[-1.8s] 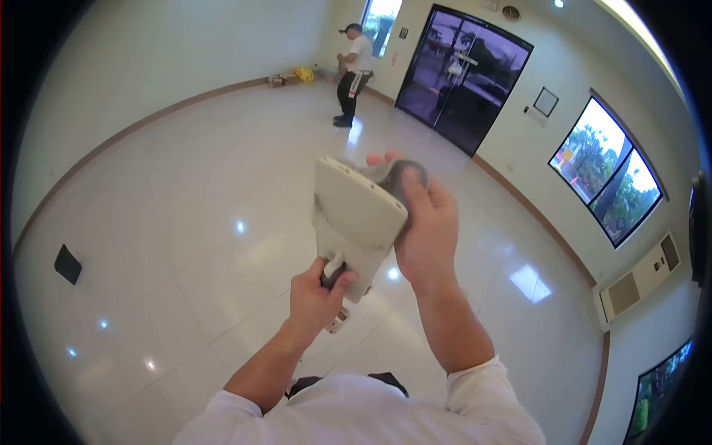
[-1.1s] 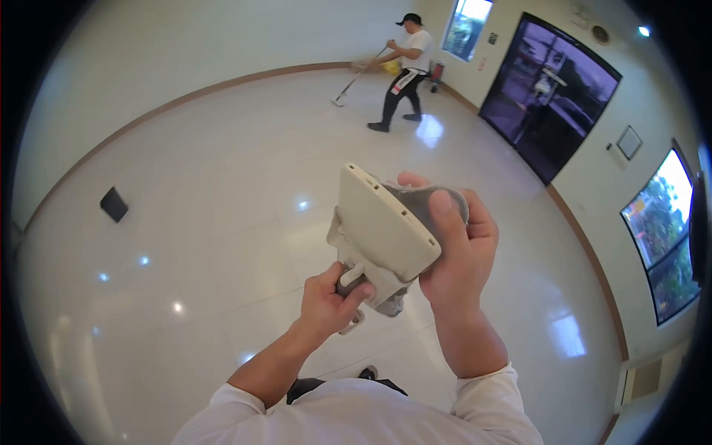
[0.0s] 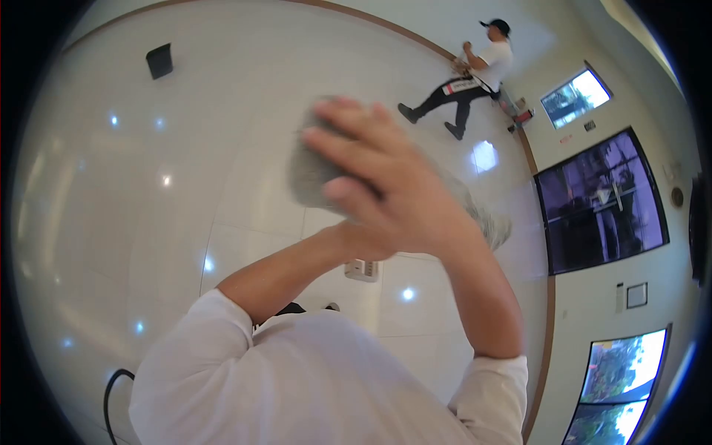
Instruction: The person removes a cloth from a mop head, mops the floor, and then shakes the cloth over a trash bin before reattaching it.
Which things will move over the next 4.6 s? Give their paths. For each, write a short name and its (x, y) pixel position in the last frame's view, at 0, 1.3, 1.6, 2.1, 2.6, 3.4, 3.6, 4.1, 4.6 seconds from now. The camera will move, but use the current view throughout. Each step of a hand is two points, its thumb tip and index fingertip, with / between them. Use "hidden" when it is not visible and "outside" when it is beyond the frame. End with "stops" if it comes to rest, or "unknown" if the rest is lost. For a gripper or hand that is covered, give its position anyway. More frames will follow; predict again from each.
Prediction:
flat mop with grey and cream handle: (360, 265) (368, 246) (342, 238) (352, 227) (411, 224) (509, 222) (516, 220) (546, 255) (569, 292)
grey mop cloth: (428, 184) (359, 165) (321, 148) (356, 122) (436, 132) (521, 192) (525, 190) (580, 245) (606, 302)
left hand: (409, 226)/(420, 219) (344, 166)/(350, 176) (303, 157)/(315, 175) (304, 147)/(322, 165) (371, 165)/(374, 148) (517, 191)/(513, 193) (522, 196)/(519, 196) (557, 228)/(555, 223) (587, 267)/(583, 264)
right hand: (333, 182)/(317, 130) (496, 130)/(489, 125) (454, 135)/(441, 134) (518, 74)/(481, 84) (524, 119)/(505, 127) (562, 199)/(561, 190) (552, 179)/(550, 173) (594, 237)/(593, 232) (626, 312)/(626, 311)

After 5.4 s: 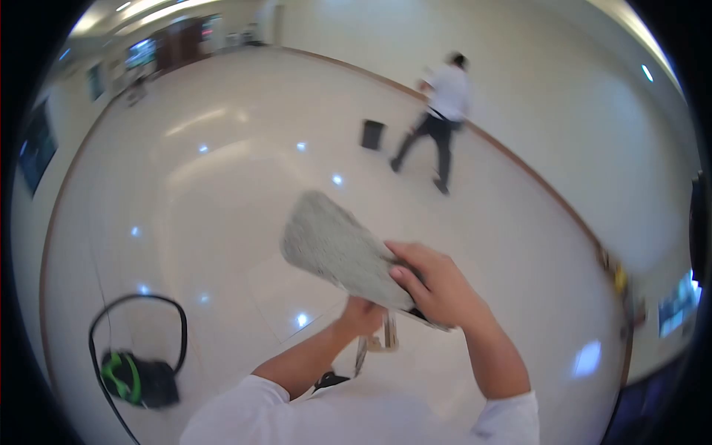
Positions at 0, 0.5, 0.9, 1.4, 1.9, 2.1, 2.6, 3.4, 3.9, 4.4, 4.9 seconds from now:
flat mop with grey and cream handle: (376, 334) (503, 372) outside hidden hidden hidden hidden hidden hidden hidden hidden
grey mop cloth: (350, 256) (530, 295) hidden hidden hidden hidden hidden hidden hidden hidden hidden
left hand: (388, 292)/(394, 275) (507, 301)/(504, 294) unknown
right hand: (397, 266)/(391, 243) (564, 330)/(547, 332) (548, 444)/(542, 438) unknown

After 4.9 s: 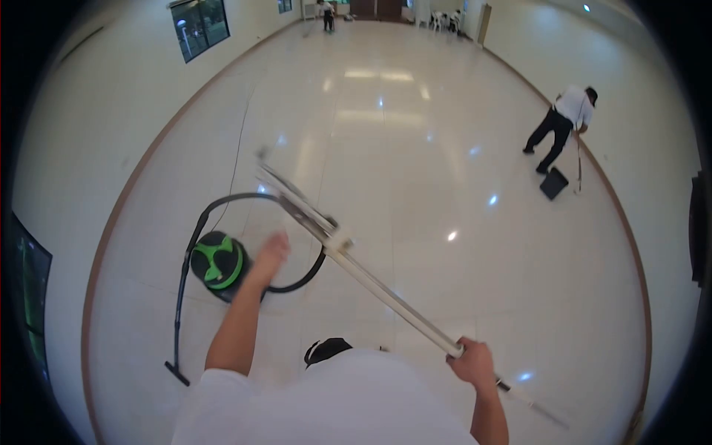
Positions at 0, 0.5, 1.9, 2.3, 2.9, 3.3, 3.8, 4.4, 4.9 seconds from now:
flat mop with grey and cream handle: (389, 297) (447, 240) (347, 77) (319, 56) (286, 21) (279, 35) (266, 52) (253, 63) (252, 64)
grey mop cloth: (289, 191) (447, 234) (321, 61) (282, 46) outside outside (262, 34) hidden hidden
left hand: (284, 237)/(286, 234) (336, 259)/(332, 271) (322, 94)/(319, 99) (320, 65)/(319, 70) (299, 56)/(290, 58) (277, 71)/(274, 73) (284, 65)/(286, 67) (262, 65)/(261, 68) (259, 65)/(261, 65)
right hand: (450, 355)/(457, 344) (455, 275)/(465, 279) (365, 84)/(368, 84) (335, 57)/(335, 55) (287, 34)/(287, 34) (280, 34)/(280, 34) (268, 50)/(267, 54) (328, 65)/(329, 68) (299, 48)/(300, 49)

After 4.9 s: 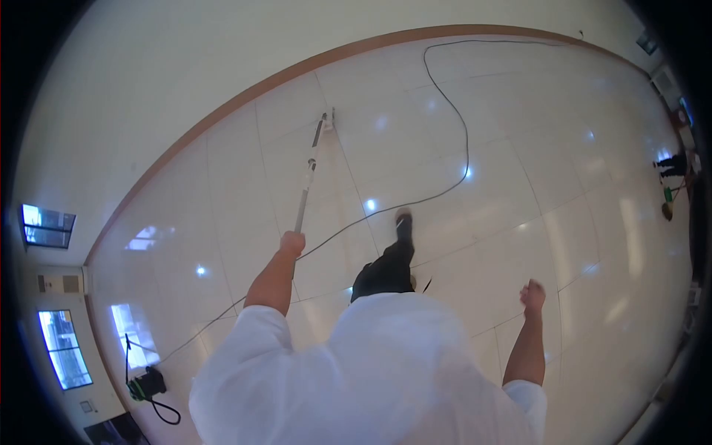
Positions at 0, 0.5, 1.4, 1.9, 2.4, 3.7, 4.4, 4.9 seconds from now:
flat mop with grey and cream handle: (307, 187) (320, 135) (353, 45) (401, 23) (395, 46) (455, 107) (544, 113) (531, 81)
left hand: (304, 230)/(301, 243) (318, 170)/(317, 184) (354, 53)/(351, 59) (402, 32)/(398, 36) (379, 50)/(372, 56) (492, 131)/(476, 128) (557, 128)/(548, 125) (560, 94)/(549, 87)
right hand: (531, 277)/(528, 279) (411, 154)/(406, 146) (342, 70)/(345, 70) (392, 40)/(395, 41) (380, 66)/(382, 67) (451, 150)/(449, 150) (535, 140)/(533, 138) (522, 106)/(521, 105)

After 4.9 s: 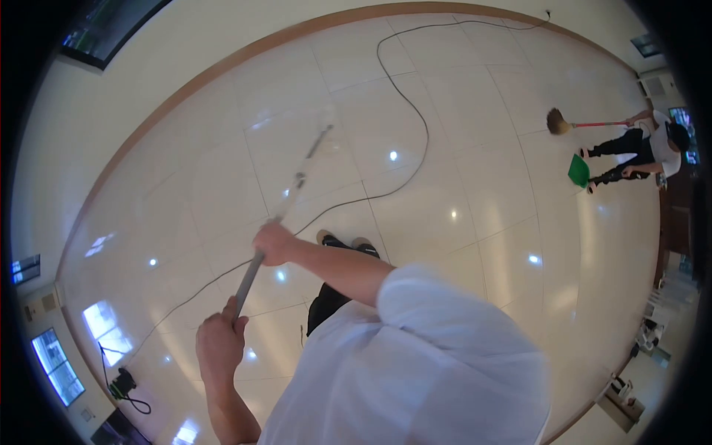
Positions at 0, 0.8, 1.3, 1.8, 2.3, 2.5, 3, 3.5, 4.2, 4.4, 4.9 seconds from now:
flat mop with grey and cream handle: (283, 209) (268, 142) (401, 71) (375, 45) (364, 43) (332, 34) (414, 18) (359, 27) (435, 24) (435, 66) (507, 150)
left hand: (242, 318)/(231, 299) (229, 241)/(221, 224) (370, 107)/(365, 101) (399, 67)/(380, 65) (381, 65)/(364, 65) (378, 50)/(355, 48) (404, 38)/(393, 30) (399, 50)/(376, 44) (438, 50)/(425, 42) (441, 106)/(426, 96) (520, 218)/(506, 200)
right hand: (264, 256)/(266, 251) (255, 203)/(257, 198) (389, 108)/(389, 104) (367, 86)/(367, 82) (360, 80)/(359, 78) (332, 70)/(332, 68) (400, 41)/(400, 39) (355, 60)/(355, 57) (421, 42)/(424, 41) (418, 97)/(419, 93) (480, 184)/(481, 182)

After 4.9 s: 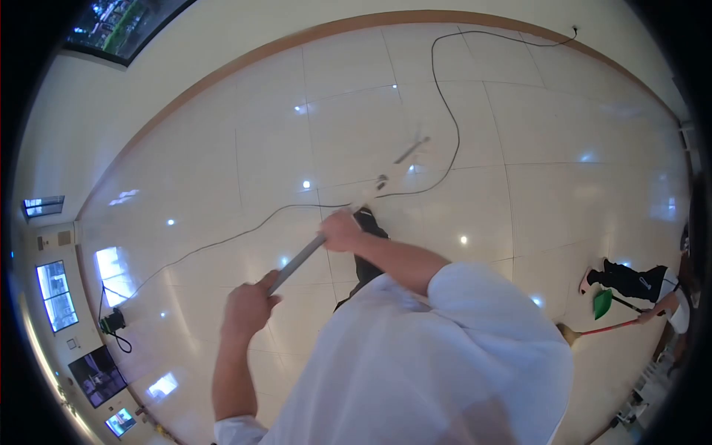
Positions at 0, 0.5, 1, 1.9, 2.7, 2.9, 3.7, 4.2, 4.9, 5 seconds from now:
flat mop with grey and cream handle: (357, 205) (364, 247) (531, 170) (483, 141) (409, 93) (478, 71) (470, 23) (486, 28) (525, 28) (530, 31)
left hand: (279, 296)/(273, 272) (347, 369)/(330, 363) (543, 234)/(526, 221) (492, 214)/(476, 207) (401, 133)/(387, 136) (465, 92)/(456, 94) (504, 36)/(490, 35) (493, 40)/(484, 39) (533, 46)/(522, 39) (529, 45)/(517, 39)
right hand: (325, 239)/(331, 237) (345, 296)/(346, 293) (495, 206)/(492, 203) (458, 191)/(458, 186) (388, 140)/(388, 137) (457, 106)/(458, 102) (459, 51)/(457, 50) (469, 52)/(468, 48) (511, 47)/(513, 44) (515, 45)/(518, 44)

